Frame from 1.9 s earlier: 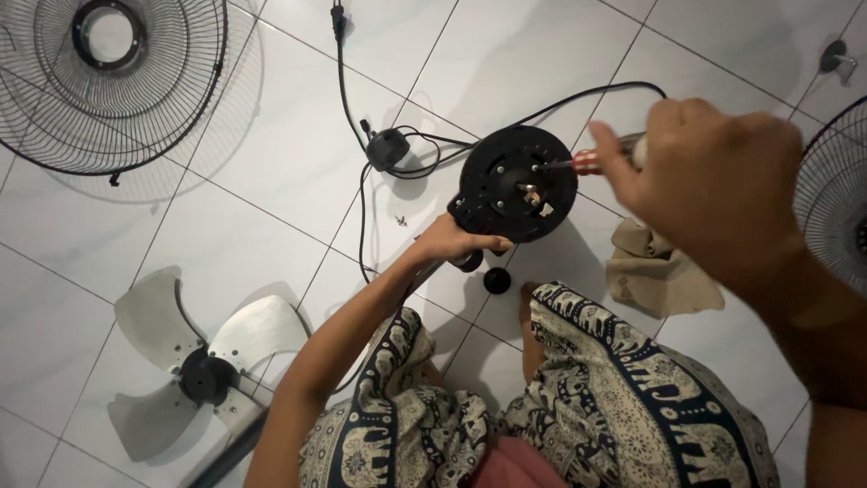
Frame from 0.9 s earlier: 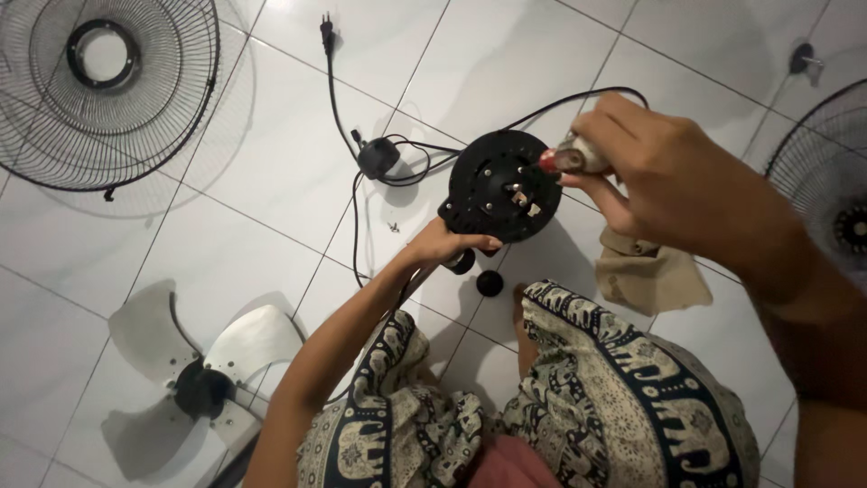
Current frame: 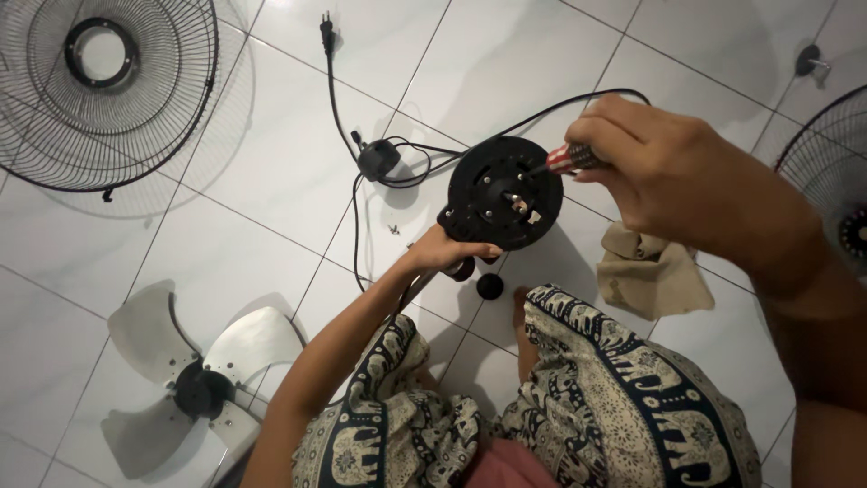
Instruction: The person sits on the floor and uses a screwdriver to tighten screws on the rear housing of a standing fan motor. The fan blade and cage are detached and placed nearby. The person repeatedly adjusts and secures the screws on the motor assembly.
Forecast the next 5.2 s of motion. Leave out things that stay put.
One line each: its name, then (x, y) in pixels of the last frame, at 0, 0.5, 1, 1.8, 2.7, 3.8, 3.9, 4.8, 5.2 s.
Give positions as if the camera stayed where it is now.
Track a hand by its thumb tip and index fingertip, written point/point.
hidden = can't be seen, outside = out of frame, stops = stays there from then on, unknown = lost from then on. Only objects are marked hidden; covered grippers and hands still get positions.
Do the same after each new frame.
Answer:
red-handled screwdriver: (566, 159) (564, 161) (672, 144) (617, 192) (575, 202) (598, 196) (602, 195) (597, 201) (596, 203)
left hand: (492, 253)/(495, 244) (494, 255)/(494, 245) (490, 243)/(491, 242) (404, 203)/(403, 213) (419, 245)/(416, 236) (398, 244)/(398, 244) (396, 243)/(393, 241) (468, 179)/(471, 176) (466, 180)/(473, 176)
right hand: (576, 182)/(577, 146) (571, 175)/(578, 144) (748, 146)/(749, 150) (593, 234)/(596, 211) (552, 254)/(554, 241) (569, 249)/(571, 236) (573, 248)/(573, 236) (572, 253)/(572, 241) (571, 254)/(571, 242)

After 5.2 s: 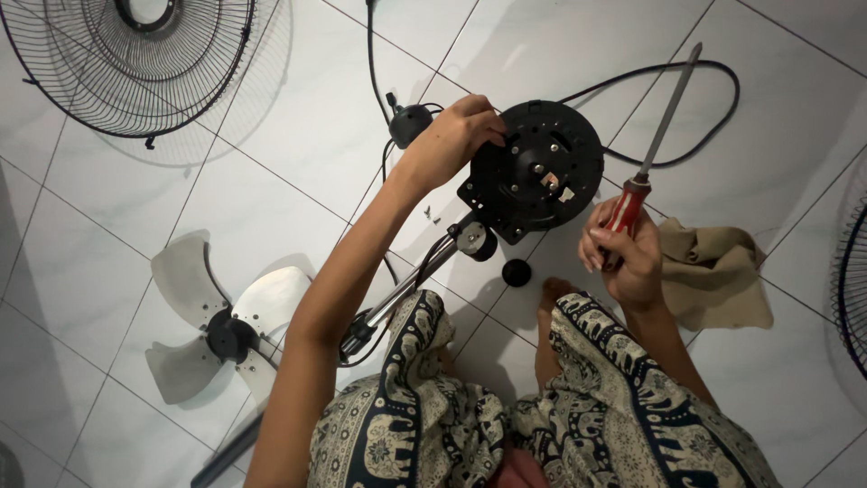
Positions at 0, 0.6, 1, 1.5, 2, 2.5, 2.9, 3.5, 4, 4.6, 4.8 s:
red-handled screwdriver: (642, 175) (637, 179) (633, 151) (596, 106) (587, 102) (582, 102) (577, 101) (508, 85) (502, 100) (494, 95) (473, 99)
black fan motor on pole: (535, 167) (535, 167) (535, 167) (529, 167) (528, 166) (529, 168) (529, 169) (525, 166) (516, 173) (521, 171) (524, 166)
left hand: (495, 135)/(504, 130) (486, 130)/(494, 116) (502, 144)/(510, 131) (501, 137)/(488, 86) (501, 139)/(493, 88) (501, 139)/(497, 95) (502, 139)/(497, 97) (499, 134)/(499, 107) (503, 141)/(496, 115) (503, 127)/(501, 119) (493, 110)/(504, 110)
right hand: (602, 231)/(604, 218) (600, 236)/(604, 213) (664, 184)/(684, 163) (623, 90)/(668, 57) (610, 81)/(652, 51) (598, 85)/(644, 48) (586, 86)/(634, 47) (493, 103)/(513, 46) (486, 94)/(536, 38) (474, 95)/(544, 53) (477, 111)/(475, 71)

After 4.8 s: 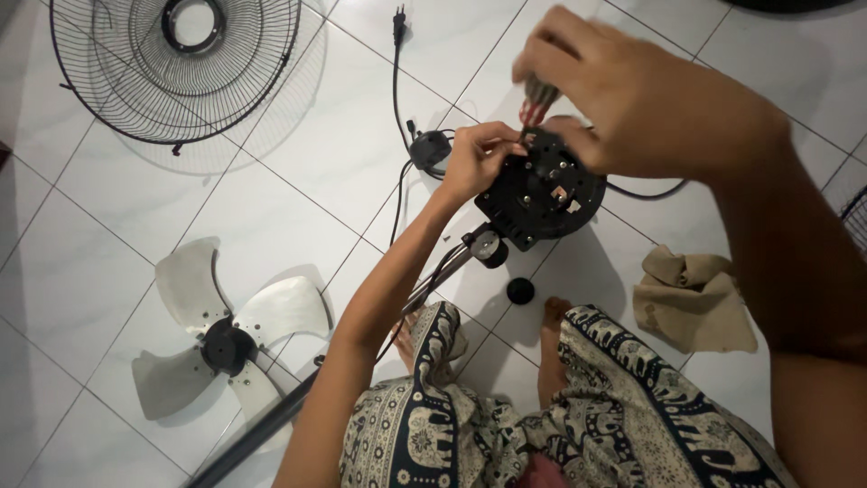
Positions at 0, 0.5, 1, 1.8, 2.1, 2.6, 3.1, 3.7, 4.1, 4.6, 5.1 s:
red-handled screwdriver: (535, 106) (544, 105) (549, 110) (551, 113) (544, 114) (532, 119) (545, 103) (533, 104) (522, 114) (550, 109) (540, 117)
left hand: (511, 140)/(522, 140) (521, 148)/(521, 144) (505, 141)/(524, 137) (527, 150)/(525, 146) (517, 150)/(525, 147) (504, 149)/(525, 149) (501, 153)/(529, 151) (499, 151)/(524, 146) (516, 149)/(521, 141) (522, 154)/(524, 149) (524, 159)/(532, 152)
right hand: (539, 115)/(538, 84) (527, 104)/(587, 72) (537, 125)/(592, 82) (533, 110)/(575, 68) (552, 130)/(548, 95) (545, 129)/(533, 90) (526, 112)/(565, 71) (529, 120)/(539, 78) (516, 140)/(509, 92) (529, 123)/(564, 83) (536, 140)/(519, 96)

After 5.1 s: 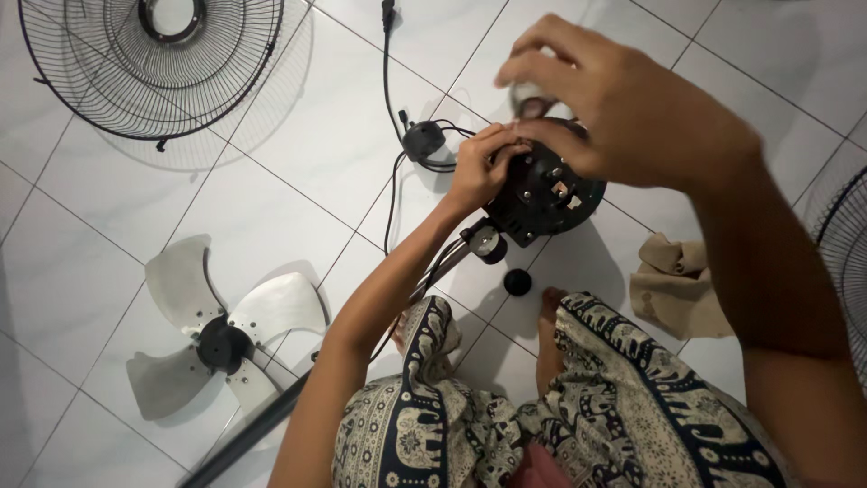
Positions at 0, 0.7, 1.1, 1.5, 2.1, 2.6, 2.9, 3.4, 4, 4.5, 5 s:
red-handled screwdriver: (531, 106) (563, 95) (552, 94) (553, 92) (548, 96) (549, 116) (551, 139) (541, 131) (544, 125) (629, 100) (672, 68)
black fan motor on pole: (546, 179) (545, 179) (548, 180) (549, 180) (548, 180) (550, 175) (553, 209) (538, 191) (462, 137) (478, 156) (535, 175)
left hand: (515, 149)/(523, 142) (508, 157)/(510, 123) (505, 156)/(514, 130) (502, 156)/(511, 130) (503, 153)/(513, 130) (502, 147)/(508, 127) (530, 178)/(524, 113) (578, 129)/(572, 110) (446, 175)/(392, 135) (445, 211)/(426, 201) (472, 238)/(467, 217)
right hand: (528, 130)/(508, 84) (540, 97)/(593, 70) (555, 109)/(555, 74) (562, 109)/(582, 61) (540, 107)/(573, 69) (530, 134)/(569, 95) (553, 126)/(588, 75) (556, 154)/(548, 128) (581, 141)/(585, 108) (697, 46)/(715, 26) (727, 12)/(727, 27)

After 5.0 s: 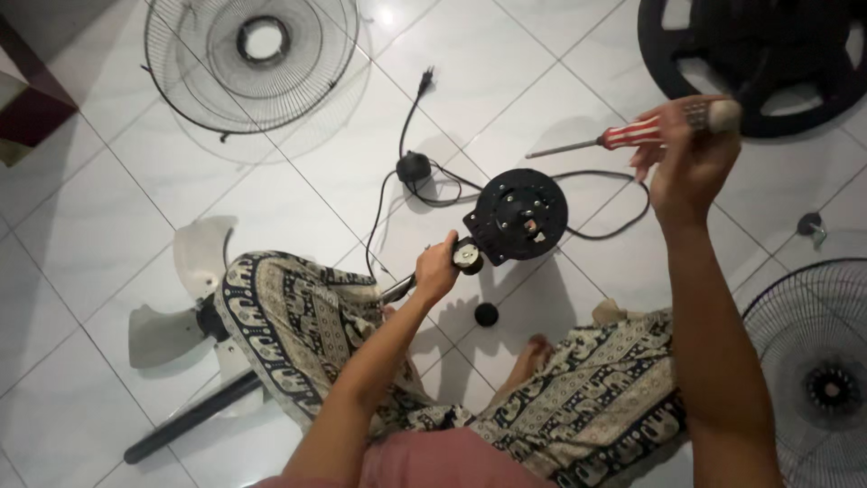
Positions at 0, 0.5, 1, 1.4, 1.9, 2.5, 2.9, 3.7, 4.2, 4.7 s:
red-handled screwdriver: (629, 136) (550, 143) (554, 147) (552, 148) (550, 146) (551, 145) (550, 146) (543, 149) (515, 145) (501, 135)
left hand: (455, 255)/(455, 236) (460, 272)/(462, 208) (499, 216)/(482, 168) (499, 212)/(492, 162) (501, 213)/(493, 159) (501, 212)/(494, 158) (502, 213)/(493, 158) (501, 212)/(494, 158) (514, 192)/(508, 164) (497, 173)/(511, 167)
right hand: (666, 107)/(666, 117) (552, 126)/(567, 119) (554, 127)/(571, 124) (556, 125)/(571, 126) (555, 126)/(569, 124) (557, 125)/(571, 122) (556, 125)/(571, 123) (543, 132)/(561, 128) (497, 157)/(503, 118) (516, 143)/(492, 121)

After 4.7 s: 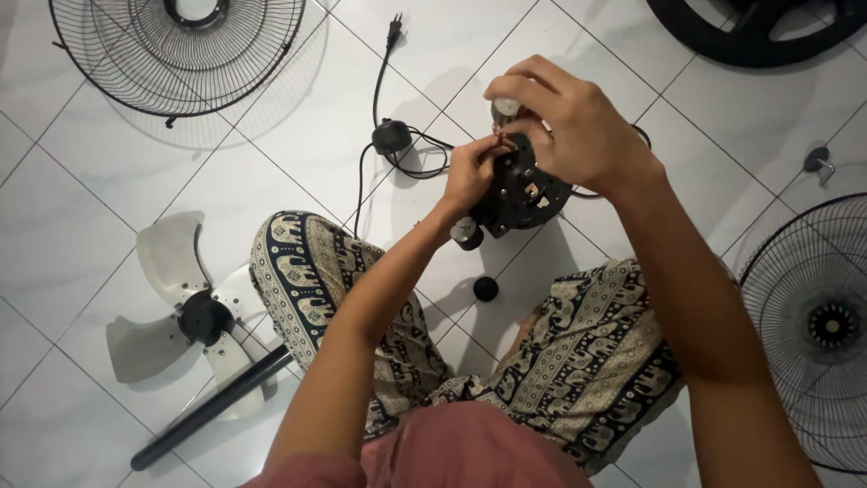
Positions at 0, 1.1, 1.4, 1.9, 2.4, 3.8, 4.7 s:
red-handled screwdriver: (504, 114) (525, 115) (529, 109) (526, 115) (545, 115) (526, 129) (528, 138)
left hand: (494, 151)/(509, 144) (494, 150)/(501, 142) (495, 155)/(509, 144) (492, 155)/(510, 147) (503, 165)/(502, 134) (511, 172)/(505, 145) (512, 177)/(507, 148)
right hand: (522, 121)/(494, 99) (501, 127)/(541, 101) (523, 121)/(524, 78) (524, 115)/(535, 86) (527, 90)/(568, 87) (527, 134)/(533, 117) (540, 149)/(528, 117)

